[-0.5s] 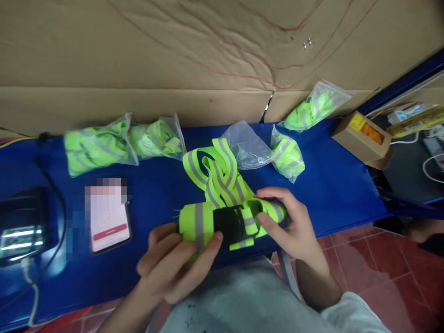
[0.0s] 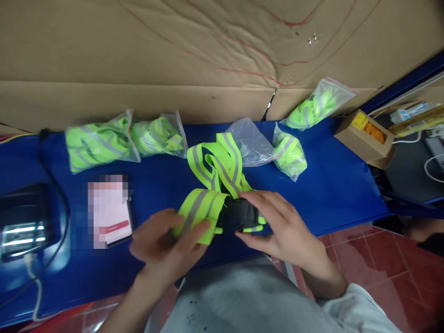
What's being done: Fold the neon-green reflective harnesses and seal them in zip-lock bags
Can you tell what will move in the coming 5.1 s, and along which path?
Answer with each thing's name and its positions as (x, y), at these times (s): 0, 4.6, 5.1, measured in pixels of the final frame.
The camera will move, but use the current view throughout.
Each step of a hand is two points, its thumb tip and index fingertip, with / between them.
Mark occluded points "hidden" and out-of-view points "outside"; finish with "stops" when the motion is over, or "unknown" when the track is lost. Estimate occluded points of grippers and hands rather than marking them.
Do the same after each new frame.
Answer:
neon-green reflective harness: (219, 190) (220, 220) (212, 220)
right hand: (237, 236)/(237, 199) (289, 223)/(282, 211) (342, 170)/(345, 175)

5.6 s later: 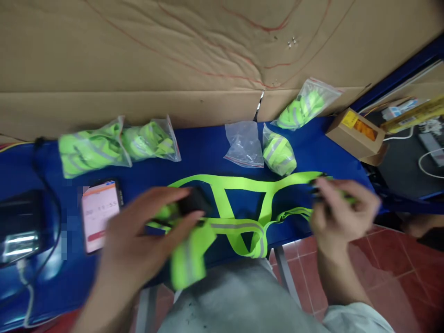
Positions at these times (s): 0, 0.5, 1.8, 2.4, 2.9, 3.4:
neon-green reflective harness: (236, 220) (239, 212) (227, 187) (221, 180) (216, 184) (220, 193)
left hand: (212, 214)/(205, 198) (235, 214)/(234, 196) (227, 156)/(225, 126) (225, 150)/(231, 138) (230, 161)/(234, 149) (234, 180)/(240, 173)
right hand: (326, 191)/(328, 178) (270, 200)/(256, 188) (219, 101)/(225, 143) (228, 107)/(204, 114) (201, 142)/(215, 128) (202, 148)/(223, 157)

